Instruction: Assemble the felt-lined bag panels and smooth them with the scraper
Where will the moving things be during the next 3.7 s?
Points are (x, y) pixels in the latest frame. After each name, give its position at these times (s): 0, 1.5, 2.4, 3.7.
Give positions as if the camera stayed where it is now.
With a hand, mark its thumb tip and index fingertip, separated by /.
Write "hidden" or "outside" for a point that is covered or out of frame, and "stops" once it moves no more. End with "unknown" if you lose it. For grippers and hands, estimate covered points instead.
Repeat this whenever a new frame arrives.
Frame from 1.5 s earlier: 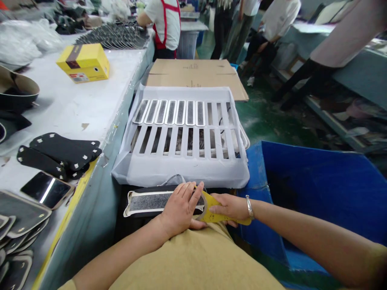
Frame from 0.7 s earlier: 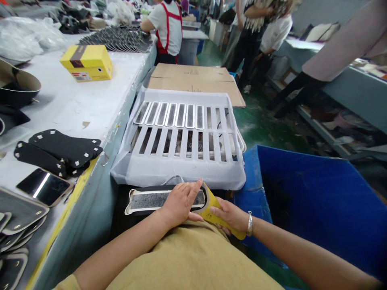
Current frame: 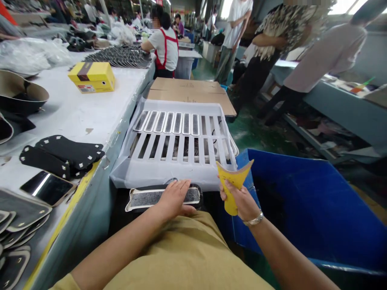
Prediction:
yellow scraper: (233, 184) (213, 167) (171, 183) (137, 185)
black bag with grey felt base: (155, 200) (149, 203) (163, 203) (151, 202)
left hand: (193, 210)/(191, 182) (196, 204)/(194, 187) (114, 187)/(136, 184) (110, 191)/(133, 188)
right hand: (221, 181)/(220, 183) (206, 163)/(202, 167) (162, 184)/(166, 183) (123, 184)/(136, 183)

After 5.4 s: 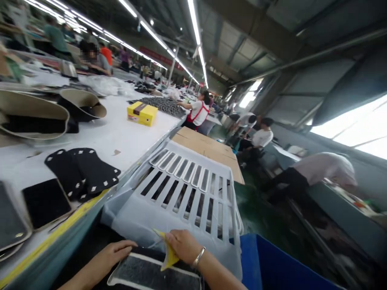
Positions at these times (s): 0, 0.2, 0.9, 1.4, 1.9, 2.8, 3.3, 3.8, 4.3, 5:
yellow scraper: (169, 252) (177, 259) outside outside outside outside outside outside outside (102, 289)
black bag with grey felt base: hidden (157, 288) (163, 276) (163, 270) (162, 271) (164, 268) (161, 266) (163, 263) stops
right hand: (167, 236)/(170, 245) (178, 256)/(180, 254) outside (129, 288)/outside (115, 289)/outside (110, 283)/outside (109, 280)/outside (110, 276)/outside (104, 276)/outside (106, 271)/(94, 289)

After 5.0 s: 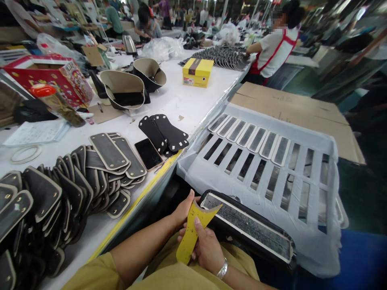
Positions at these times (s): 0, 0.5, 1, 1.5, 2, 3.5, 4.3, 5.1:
yellow scraper: (193, 229) (193, 227) (193, 225) (192, 224) (193, 225) (225, 267) (217, 184) (224, 178)
black bag with grey felt base: (248, 228) (249, 228) (249, 228) (251, 229) (252, 230) (255, 243) (257, 244) (255, 238)
left hand: (192, 190)/(208, 202) (194, 189)/(206, 205) (196, 189)/(205, 207) (199, 189)/(200, 210) (201, 190)/(200, 211) (205, 202)/(210, 208) (202, 213)/(207, 199) (204, 205)/(209, 195)
right hand: (194, 218)/(187, 226) (193, 217)/(186, 223) (195, 215)/(186, 221) (194, 215)/(184, 219) (196, 216)/(186, 220) (227, 252)/(216, 257) (209, 180)/(204, 184) (214, 175)/(210, 178)

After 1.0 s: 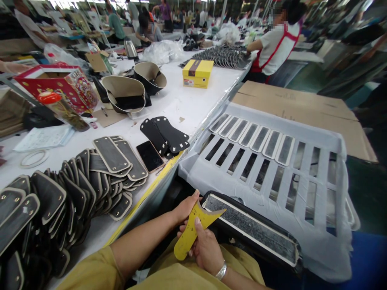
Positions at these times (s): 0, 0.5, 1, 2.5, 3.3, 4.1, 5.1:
yellow scraper: (193, 226) (193, 225) (194, 227) (226, 269) (216, 185) (224, 179) (208, 194)
black bag with grey felt base: (251, 230) (253, 231) (254, 232) (257, 245) (259, 247) (256, 239) (256, 244)
left hand: (196, 190)/(206, 209) (199, 190)/(201, 211) (201, 191)/(201, 213) (205, 204)/(211, 209) (202, 215)/(208, 200) (204, 206)/(210, 196) (203, 207)/(208, 197)
right hand: (196, 217)/(186, 223) (194, 217)/(185, 220) (196, 218)/(186, 221) (227, 254)/(217, 259) (208, 182)/(204, 186) (213, 176)/(210, 179) unknown

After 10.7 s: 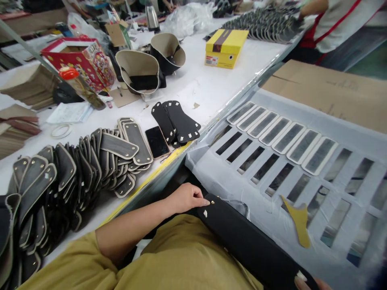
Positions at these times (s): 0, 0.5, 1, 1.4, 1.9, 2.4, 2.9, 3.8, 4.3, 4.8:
black bag with grey felt base: (233, 254) (232, 250) (240, 253) (249, 216) (261, 228) (262, 230) (264, 240) (265, 238) (264, 231) (267, 233)
black studded base panel: (251, 244) (249, 243) (249, 241) (246, 241) (249, 244) (249, 245) (254, 254) (255, 251) (255, 247) (256, 247)
left hand: (210, 203)/(201, 205) (208, 204)/(201, 206) (212, 203)/(202, 208) (215, 207)/(202, 211) (217, 210)/(201, 213) (217, 211)/(201, 213) outside outside outside outside

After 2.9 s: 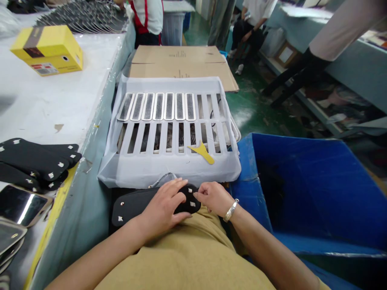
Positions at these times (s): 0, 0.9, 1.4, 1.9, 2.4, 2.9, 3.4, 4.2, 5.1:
black bag with grey felt base: (154, 192) (157, 189) (155, 185) (156, 184) (156, 184) (156, 185) (157, 189) (160, 215) (159, 209)
left hand: (184, 212)/(181, 205) (190, 211)/(192, 199) (189, 208)/(192, 195) (189, 210)/(190, 192) (189, 210)/(191, 192) (189, 212)/(194, 195) (189, 214)/(194, 198) stops
right hand: (195, 194)/(201, 201) (202, 196)/(206, 206) (197, 196)/(201, 204) (197, 198)/(201, 204) (198, 195)/(202, 203) (198, 196)/(203, 204) (201, 194)/(206, 200) (198, 210)/(192, 184) (195, 197)/(190, 186)

